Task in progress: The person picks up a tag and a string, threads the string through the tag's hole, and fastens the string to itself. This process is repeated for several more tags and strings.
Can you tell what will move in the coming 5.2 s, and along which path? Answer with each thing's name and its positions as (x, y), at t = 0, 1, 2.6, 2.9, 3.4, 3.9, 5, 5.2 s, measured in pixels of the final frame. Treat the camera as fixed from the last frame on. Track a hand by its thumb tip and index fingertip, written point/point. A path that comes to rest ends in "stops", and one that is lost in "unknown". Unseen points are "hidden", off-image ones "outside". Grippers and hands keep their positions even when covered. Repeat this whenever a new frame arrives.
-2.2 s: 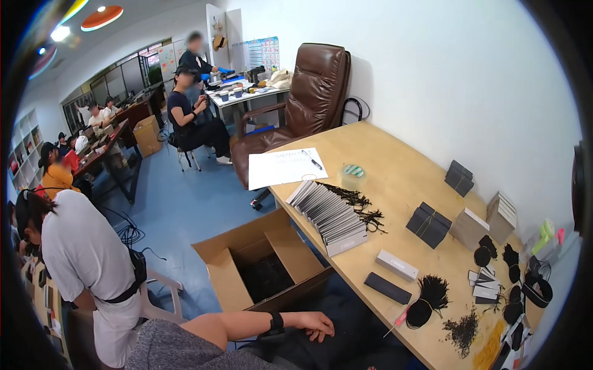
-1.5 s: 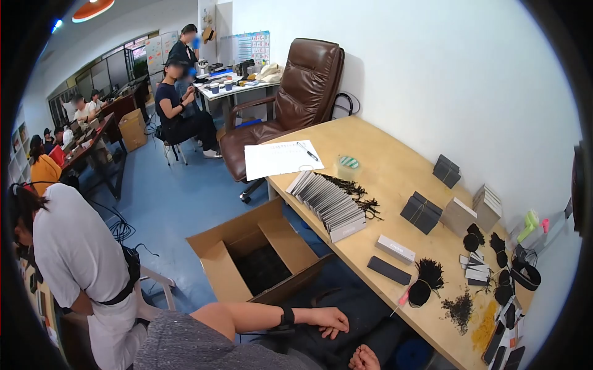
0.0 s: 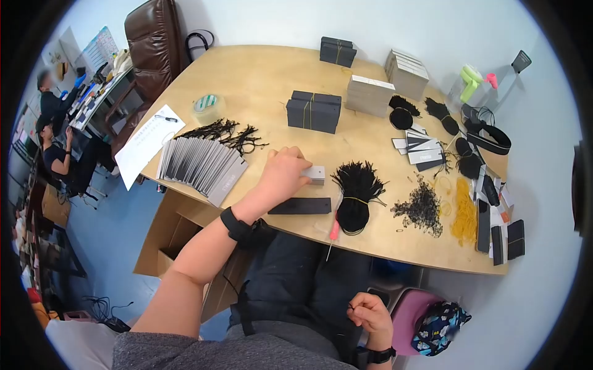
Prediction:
light grey paper tag: (311, 172) (311, 197) (268, 215) (252, 259) (236, 123) (235, 127) (199, 184) (219, 193)
left hand: (306, 181)/(309, 168) (311, 204)/(314, 191) (260, 228)/(265, 220) (247, 253)/(253, 215) (250, 122)/(245, 127) (241, 128)/(239, 124) (207, 167)/(208, 160) (219, 170)/(220, 166)
right hand: (354, 308)/(350, 308) (351, 310)/(347, 309) (335, 313)/(334, 312) (326, 313)/(326, 312) (333, 318)/(334, 316) (331, 314)/(331, 313) (321, 314)/(323, 313) (316, 315)/(317, 314)

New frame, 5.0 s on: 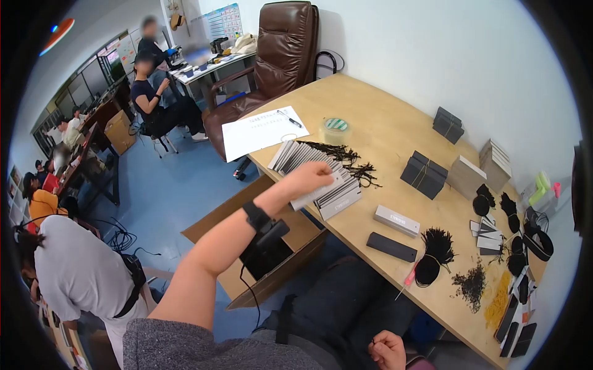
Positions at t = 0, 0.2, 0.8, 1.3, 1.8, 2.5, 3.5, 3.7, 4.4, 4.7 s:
light grey paper tag: (315, 192) (331, 209) (337, 253) (331, 250) (369, 301) (386, 300) (387, 297) (386, 297) (388, 295) (389, 300)
black string: hidden hidden hidden hidden hidden (404, 329) (391, 308) stops
left hand: (333, 182)/(334, 177) (343, 190)/(344, 187) (352, 240)/(362, 235) (346, 239)/(351, 236) (368, 300)/(371, 294) (387, 299)/(389, 294) (388, 299)/(392, 295) (387, 299)/(392, 295) (389, 297)/(392, 292) (386, 302)/(391, 298)
right hand: (376, 340)/(373, 342) (372, 340)/(370, 341) (381, 290)/(380, 290) (474, 264)/(474, 259) (373, 312)/(375, 308) (406, 330)/(402, 331) (394, 309)/(390, 311) (394, 307)/(390, 310) (392, 307)/(385, 311) (392, 311)/(381, 314)

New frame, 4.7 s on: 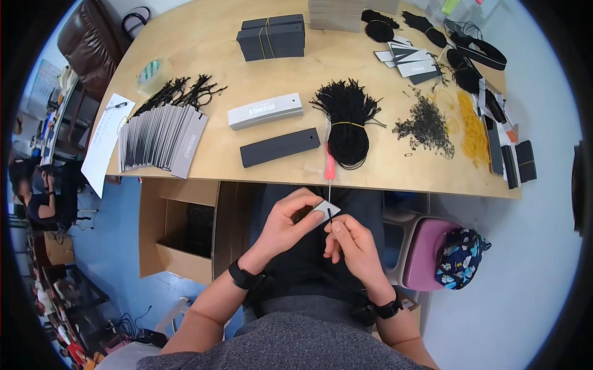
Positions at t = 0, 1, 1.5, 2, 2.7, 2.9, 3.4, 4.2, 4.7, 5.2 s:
light grey paper tag: (323, 211) (309, 232) (301, 239) (306, 230) (285, 247) (282, 279) (190, 116) (193, 148) stops
black string: (331, 218) (326, 225) (319, 238) (319, 235) (347, 243) (355, 256) (199, 72) (222, 91) stops
black string: hidden hidden hidden hidden hidden hidden hidden (349, 163) (325, 205) (334, 215)
left hand: (321, 216)/(324, 208) (311, 238)/(317, 229) (305, 239)/(312, 233) (307, 235)/(314, 225) (283, 251)/(299, 236) (277, 274)/(297, 260) (190, 113)/(189, 91) (297, 209)/(309, 196) (327, 187)/(343, 191) (328, 213)/(336, 218)
right hand: (337, 222)/(327, 230) (343, 223)/(335, 220) (332, 242)/(334, 256) (320, 246)/(322, 239) (389, 232)/(383, 225) (379, 244)/(368, 236) (374, 243)/(354, 226) (349, 173)/(353, 167) (313, 274)/(308, 266) (342, 222)/(343, 207)

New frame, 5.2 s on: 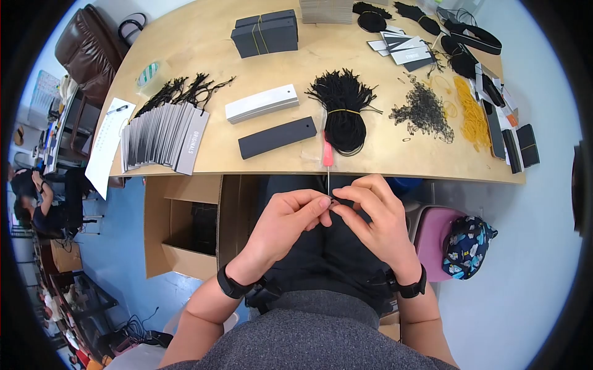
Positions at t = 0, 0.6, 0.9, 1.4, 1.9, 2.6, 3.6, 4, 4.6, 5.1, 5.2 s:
black string: (333, 201) (331, 204) (331, 204) (326, 206) (325, 194) (325, 201) (326, 201) (327, 206) (325, 208) (320, 221) (318, 220)
small safety pin: (407, 140) (407, 140) (407, 140) (406, 139) (353, 191) (328, 200) hidden hidden hidden hidden hidden
left hand: (326, 199)/(336, 204) (327, 207)/(334, 211) (326, 207)/(332, 207) (320, 200)/(324, 199) (319, 189)/(324, 191) (319, 198)/(322, 197) (320, 198)/(324, 199) (306, 214)/(315, 213) (313, 212)/(316, 204) (312, 221)/(316, 220) (311, 220)/(315, 221)
right hand: (341, 207)/(341, 192) (336, 210)/(340, 203) (339, 209)/(343, 203) (413, 144)/(415, 141) (358, 188)/(354, 192) (334, 198)/(334, 211) (337, 206)/(337, 193) (341, 199)/(346, 193) (336, 217)/(336, 205) (333, 225)/(323, 210) (330, 227)/(324, 211)

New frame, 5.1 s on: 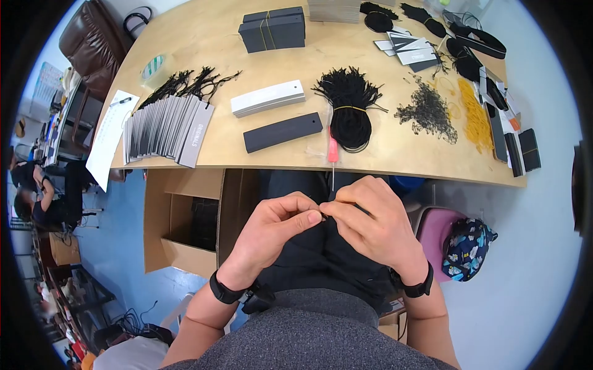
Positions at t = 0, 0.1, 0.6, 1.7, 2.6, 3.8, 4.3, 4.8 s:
light grey paper tag: (267, 95) (267, 95) (267, 95) (267, 95) (267, 95) (295, 124) (316, 193) (320, 189)
black string: (325, 216) (323, 215) (324, 207) (338, 213) (309, 211) (334, 236) (335, 235) (332, 191)
left hand: (317, 216)/(321, 215) (316, 215)/(320, 216) (314, 212)/(317, 208) (320, 211)/(331, 209) (320, 215)/(323, 205) (297, 129)/(298, 113) (318, 204)/(324, 178) (321, 197)/(326, 178)
right hand: (338, 220)/(329, 205) (335, 223)/(330, 206) (334, 211)/(336, 206) (343, 219)/(348, 216) (328, 226)/(325, 210) (339, 239)/(340, 236) (338, 240)/(336, 236) (337, 195)/(341, 199)

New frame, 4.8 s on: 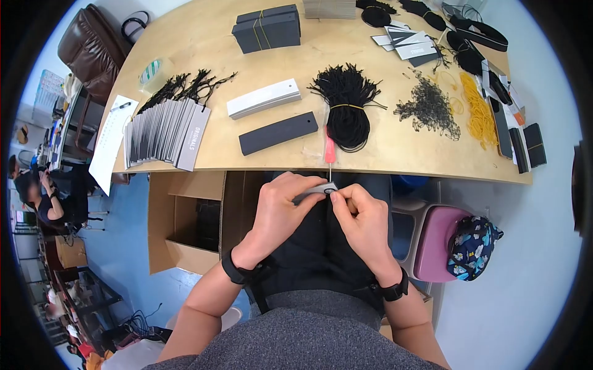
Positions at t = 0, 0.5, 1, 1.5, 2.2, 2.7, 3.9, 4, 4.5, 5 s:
light grey paper tag: (317, 191) (316, 208) (309, 221) (304, 219) (305, 221) (310, 241) (201, 121) (201, 123) (193, 137) (193, 137)
black string: (330, 192) (330, 211) (326, 212) (322, 220) (327, 216) (363, 224) (218, 83) stops
black string: hidden hidden hidden hidden hidden hidden hidden hidden (344, 147) (328, 176)
left hand: (319, 198)/(323, 179) (317, 216)/(325, 204) (309, 227)/(321, 215) (306, 228)/(312, 218) (306, 228)/(316, 211) (309, 247)/(328, 225) (188, 127)/(193, 99) (190, 133)/(193, 104) (295, 186)/(306, 167) (323, 171)/(339, 176)
right hand: (335, 196)/(339, 200) (335, 214)/(326, 224) (334, 208)/(331, 202) (333, 223)/(339, 237) (334, 217)/(336, 217) (379, 201)/(369, 207) (354, 213)/(334, 202) (355, 196)/(346, 184) (348, 154)/(351, 148) (310, 264)/(305, 254)

